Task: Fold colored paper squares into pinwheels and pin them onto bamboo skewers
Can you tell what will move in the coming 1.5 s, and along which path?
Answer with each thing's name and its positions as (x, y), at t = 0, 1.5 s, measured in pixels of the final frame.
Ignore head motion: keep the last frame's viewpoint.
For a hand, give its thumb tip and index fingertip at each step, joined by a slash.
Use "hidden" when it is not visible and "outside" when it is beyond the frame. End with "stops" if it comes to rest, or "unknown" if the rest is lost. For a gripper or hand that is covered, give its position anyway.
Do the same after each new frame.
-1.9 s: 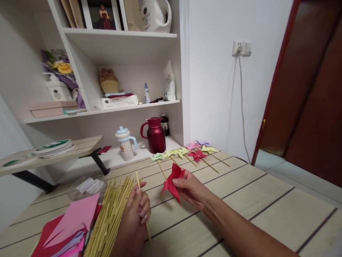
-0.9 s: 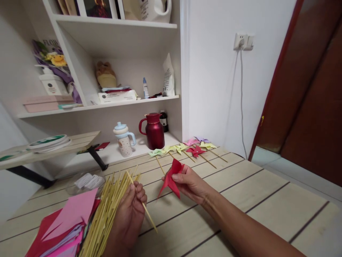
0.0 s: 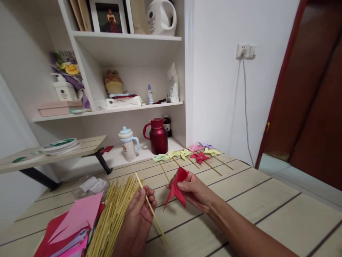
red paper pinwheel: (176, 187) (174, 198)
right hand: (178, 187)/(176, 182) (175, 195)/(177, 187)

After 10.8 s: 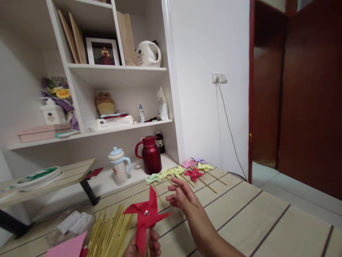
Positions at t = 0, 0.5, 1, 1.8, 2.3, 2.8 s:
red paper pinwheel: hidden (132, 214) (134, 203) stops
bamboo skewer: hidden (142, 249) (148, 241) (146, 237) (145, 234) (145, 232)
right hand: (177, 187)/(172, 181) outside outside outside outside outside

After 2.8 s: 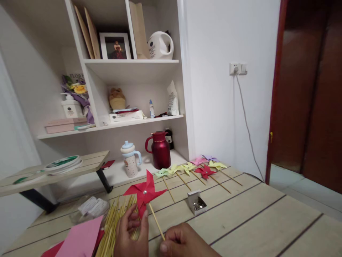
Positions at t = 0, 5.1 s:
left hand: (144, 211)/(134, 207) (160, 214)/(161, 222)
right hand: (160, 250)/outside (157, 252)/(160, 238)

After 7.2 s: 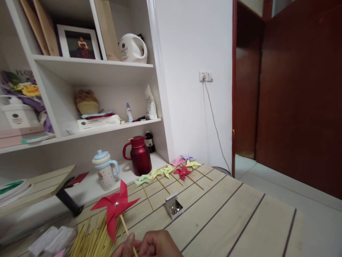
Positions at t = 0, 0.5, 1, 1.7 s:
red paper pinwheel: (116, 205) (121, 199) (111, 203) (117, 200)
right hand: outside outside/(144, 253) (135, 244)/outside outside/(139, 250)

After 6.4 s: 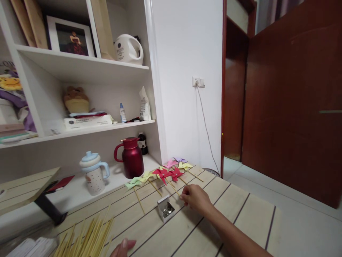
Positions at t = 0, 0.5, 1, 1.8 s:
red paper pinwheel: (163, 174) (159, 169) (168, 162) (165, 164)
bamboo skewer: (176, 191) (173, 186) (179, 180) (175, 181)
right hand: (183, 198)/(184, 202) (179, 194)/(180, 199) (182, 187)/(184, 192) (180, 188)/(182, 193)

